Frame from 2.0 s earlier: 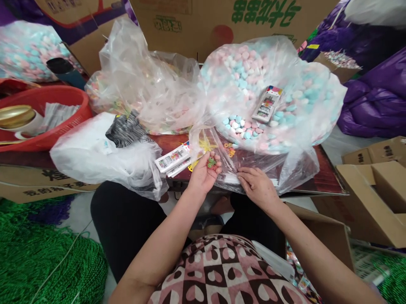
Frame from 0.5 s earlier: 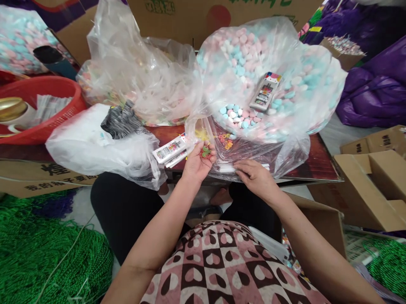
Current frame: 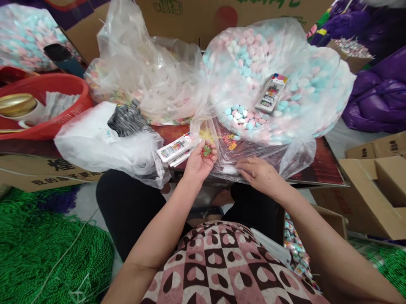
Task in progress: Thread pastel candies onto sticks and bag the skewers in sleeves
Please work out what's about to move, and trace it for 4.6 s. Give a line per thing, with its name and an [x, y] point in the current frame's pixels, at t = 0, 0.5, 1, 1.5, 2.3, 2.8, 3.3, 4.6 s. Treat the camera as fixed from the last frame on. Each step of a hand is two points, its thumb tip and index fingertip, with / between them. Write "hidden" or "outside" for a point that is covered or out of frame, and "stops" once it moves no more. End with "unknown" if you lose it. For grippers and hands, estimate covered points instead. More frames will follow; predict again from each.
small clear bag of candy pieces: [184, 105] [184, 105] [184, 105] [182, 108] [187, 113] [184, 105] stops
few green and orange candy pieces: [207, 150] [203, 154] [143, 137] [145, 140] hidden hidden hidden hidden
left hand: [207, 141]/[209, 143] [205, 138]/[203, 142] [144, 121]/[145, 126] [143, 123]/[146, 128] [170, 109]/[168, 114] [161, 81]/[156, 80] [156, 74]/[151, 75] [159, 81]/[155, 80]
right hand: [239, 170]/[233, 169] [233, 165]/[226, 164] [192, 119]/[184, 120] [186, 117]/[184, 118] [190, 77]/[188, 79] [184, 109]/[175, 113] [184, 99]/[183, 94] [180, 97]/[172, 91]

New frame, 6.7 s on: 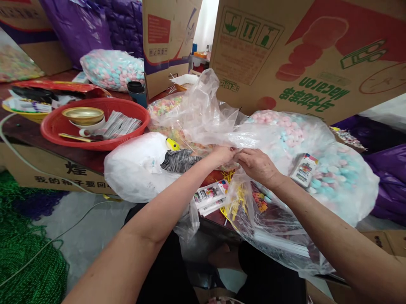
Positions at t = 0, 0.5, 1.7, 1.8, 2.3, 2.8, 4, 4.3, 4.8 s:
small clear bag of candy pieces: [231, 155] [229, 157] [231, 154] [232, 154] [223, 153] [224, 158] [229, 176] stops
left hand: [239, 150]/[237, 153] [238, 145]/[239, 152] [232, 153]/[232, 154] [236, 156]/[237, 156] [215, 148]/[218, 138] [211, 141]/[211, 142] [213, 167]/[209, 167] [220, 172]/[214, 170] [187, 131]/[192, 129]
right hand: [238, 158]/[234, 160] [241, 156]/[238, 159] [246, 150]/[243, 152] [244, 151]/[241, 153] [230, 157]/[230, 149] [236, 153]/[234, 159] [219, 142]/[219, 137] [209, 139]/[212, 138] [190, 142]/[189, 147]

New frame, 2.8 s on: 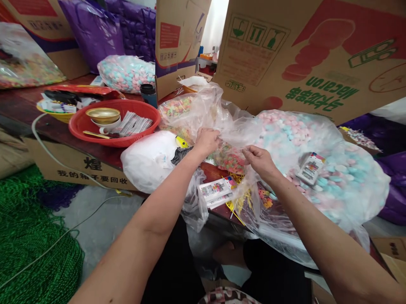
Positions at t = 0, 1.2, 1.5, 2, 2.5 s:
small clear bag of candy pieces: [231, 155] [235, 172] stops
left hand: [218, 139]/[218, 140] [220, 163]/[216, 164] [227, 168]/[220, 166] [196, 129]/[201, 128] [195, 140]/[196, 135]
right hand: [242, 150]/[240, 156] [225, 140]/[226, 136] [216, 137]/[219, 136] [198, 140]/[197, 144] [204, 136]/[200, 135]

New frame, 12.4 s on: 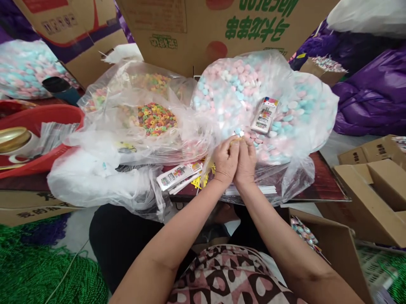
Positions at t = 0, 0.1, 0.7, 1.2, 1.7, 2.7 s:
large clear bag of colorful ring candies: [143, 110] [143, 110] [143, 110] [143, 110] [142, 117] [126, 117]
handful of colorful ring candies: [236, 152] [231, 152] [231, 154] [223, 159] stops
left hand: [236, 141]/[239, 137] [229, 140]/[231, 135] [222, 136]/[222, 131] [222, 145]/[228, 140] [127, 128]/[93, 99] [166, 153]/[170, 149]

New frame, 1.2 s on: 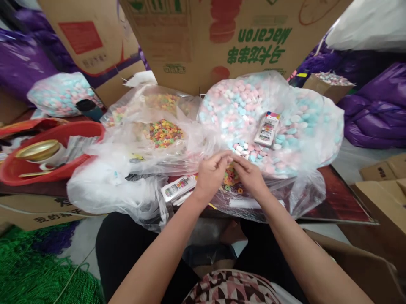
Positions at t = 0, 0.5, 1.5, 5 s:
large clear bag of colorful ring candies: [155, 127] [155, 131] [145, 131] [143, 137]
left hand: [225, 156]/[231, 151] [140, 140]/[115, 117] [173, 164]/[177, 159] [176, 200]/[189, 189]
right hand: [236, 163]/[228, 156] [228, 126]/[227, 112] [135, 142]/[135, 138] [254, 193]/[254, 177]

